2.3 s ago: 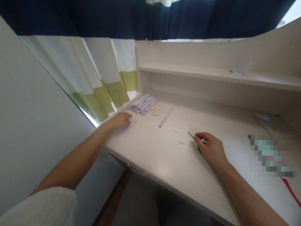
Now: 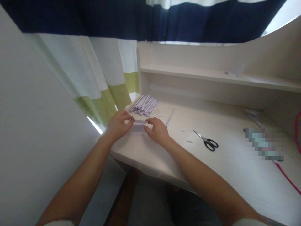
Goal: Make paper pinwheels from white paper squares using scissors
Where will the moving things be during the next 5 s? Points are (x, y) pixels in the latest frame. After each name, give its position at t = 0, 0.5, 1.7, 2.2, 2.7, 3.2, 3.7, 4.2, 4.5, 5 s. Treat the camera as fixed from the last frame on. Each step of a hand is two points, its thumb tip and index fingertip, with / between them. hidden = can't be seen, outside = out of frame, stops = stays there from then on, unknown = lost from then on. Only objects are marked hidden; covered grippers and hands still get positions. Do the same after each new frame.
white paper square: (140, 123) (221, 115) (272, 78) (273, 82) (273, 82) (265, 110) (284, 104) (285, 105) (284, 105) (283, 105)
left hand: (134, 119)/(134, 120) (203, 117)/(206, 117) (258, 86)/(259, 79) (258, 86)/(251, 71) (258, 92)/(260, 72) (277, 98)/(272, 101) (292, 92)/(281, 95) (291, 93)/(286, 95) (287, 93)/(282, 94) (287, 94)/(281, 95)
right hand: (147, 126)/(147, 122) (226, 124)/(229, 109) (288, 89)/(296, 89) (288, 88)/(300, 88) (295, 86)/outside (287, 100)/outside outside/(300, 92) outside/(300, 89) outside/(300, 91) outside/(297, 92)

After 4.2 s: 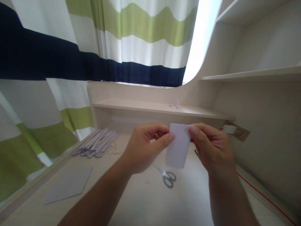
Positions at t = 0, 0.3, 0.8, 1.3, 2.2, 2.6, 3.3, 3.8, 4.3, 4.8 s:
white paper square: (178, 145) (178, 144) (178, 144) (178, 143) (178, 143) (178, 143) (175, 140) (173, 138) (170, 135) (170, 134)
left hand: (176, 135)/(177, 136) (176, 135)/(176, 135) (176, 135)/(177, 135) (175, 135)/(176, 135) (175, 136)/(176, 135) (175, 136)/(176, 135) (172, 133)/(172, 132) (169, 131)/(170, 131) (167, 128)/(166, 127) (167, 128)/(166, 127)
right hand: (190, 128)/(182, 130) (188, 127)/(183, 132) (187, 127)/(182, 132) (186, 127)/(182, 132) (186, 127)/(182, 132) (185, 127)/(182, 132) (179, 130)/(180, 129) (176, 131)/(178, 130) (175, 132)/(175, 132) (174, 132)/(173, 133)

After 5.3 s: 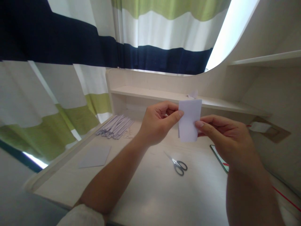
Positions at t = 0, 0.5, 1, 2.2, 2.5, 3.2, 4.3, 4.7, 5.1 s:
white paper square: (189, 121) (187, 118) (185, 117) (184, 113) (188, 121) (192, 128) (188, 123) (185, 119) (190, 115)
left hand: (186, 113)/(184, 113) (184, 111)/(182, 110) (182, 109)/(180, 109) (183, 107)/(178, 110) (187, 115)/(184, 116) (190, 122)/(189, 121) (187, 120)/(185, 118) (183, 114)/(180, 114) (191, 120)/(185, 117)
right hand: (194, 124)/(192, 124) (191, 126)/(191, 127) (190, 128)/(189, 130) (187, 127)/(187, 123) (197, 119)/(196, 119) (202, 119)/(202, 120) (193, 124)/(194, 129) (200, 124)/(198, 111) (201, 126)/(197, 125)

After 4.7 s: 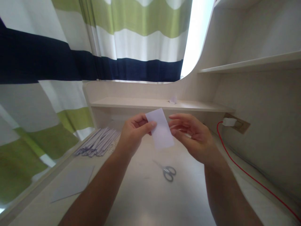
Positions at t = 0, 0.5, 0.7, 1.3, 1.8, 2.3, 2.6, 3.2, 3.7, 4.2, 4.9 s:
white paper square: (160, 128) (163, 125) (165, 127) (166, 132) (164, 133) (167, 129) (167, 128) (164, 133) (165, 133) (169, 134) (169, 135)
left hand: (158, 123)/(156, 123) (164, 129)/(160, 127) (170, 134)/(165, 129) (162, 130)/(163, 126) (158, 133)/(163, 129) (161, 129)/(162, 126) (162, 127)/(162, 126) (162, 128)/(161, 126) (162, 128)/(161, 124) (164, 129)/(165, 125) (163, 127)/(164, 125)
right hand: (172, 131)/(169, 120) (172, 133)/(168, 133) (174, 130)/(173, 129) (173, 132)/(175, 133) (172, 133)/(175, 134) (173, 134)/(171, 131) (175, 131)/(173, 132) (170, 136)/(168, 134) (173, 135)/(170, 135) (175, 132)/(173, 131) (176, 135)/(175, 133)

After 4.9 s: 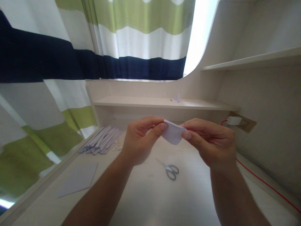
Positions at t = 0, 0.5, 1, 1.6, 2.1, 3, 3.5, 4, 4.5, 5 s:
white paper square: (174, 132) (173, 131) (173, 131) (174, 131) (175, 132) (172, 135) (174, 138) (169, 132) (166, 126) (168, 129)
left hand: (167, 125)/(169, 122) (167, 125)/(169, 122) (167, 125)/(169, 123) (167, 126)/(170, 123) (168, 127)/(171, 126) (170, 128)/(170, 129) (172, 131)/(170, 137) (165, 127)/(164, 133) (162, 122)/(161, 127) (165, 125)/(163, 130)
right hand: (181, 133)/(180, 130) (181, 131)/(181, 132) (182, 132)/(182, 131) (182, 132)/(183, 132) (184, 130)/(185, 130) (182, 131)/(182, 132) (179, 131)/(180, 136) (173, 130)/(172, 134) stops

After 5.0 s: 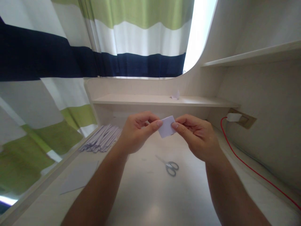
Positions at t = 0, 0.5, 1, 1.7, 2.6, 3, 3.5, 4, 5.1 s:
white paper square: (167, 126) (164, 125) (164, 129) (163, 127) (168, 125) (170, 132) (169, 136) (164, 134) (157, 162)
left hand: (164, 122)/(162, 127) (162, 119)/(160, 124) (163, 122)/(162, 126) (162, 120)/(160, 125) (160, 124)/(164, 123) (164, 130)/(166, 118) (164, 130)/(167, 122) (161, 131)/(160, 132) (156, 158)/(156, 156)
right hand: (173, 125)/(171, 130) (170, 126)/(168, 132) (170, 128)/(171, 136) (169, 128)/(167, 135) (173, 121)/(168, 127) (173, 124)/(173, 134) (170, 127)/(169, 137) (169, 133)/(169, 139) (161, 163)/(162, 166)

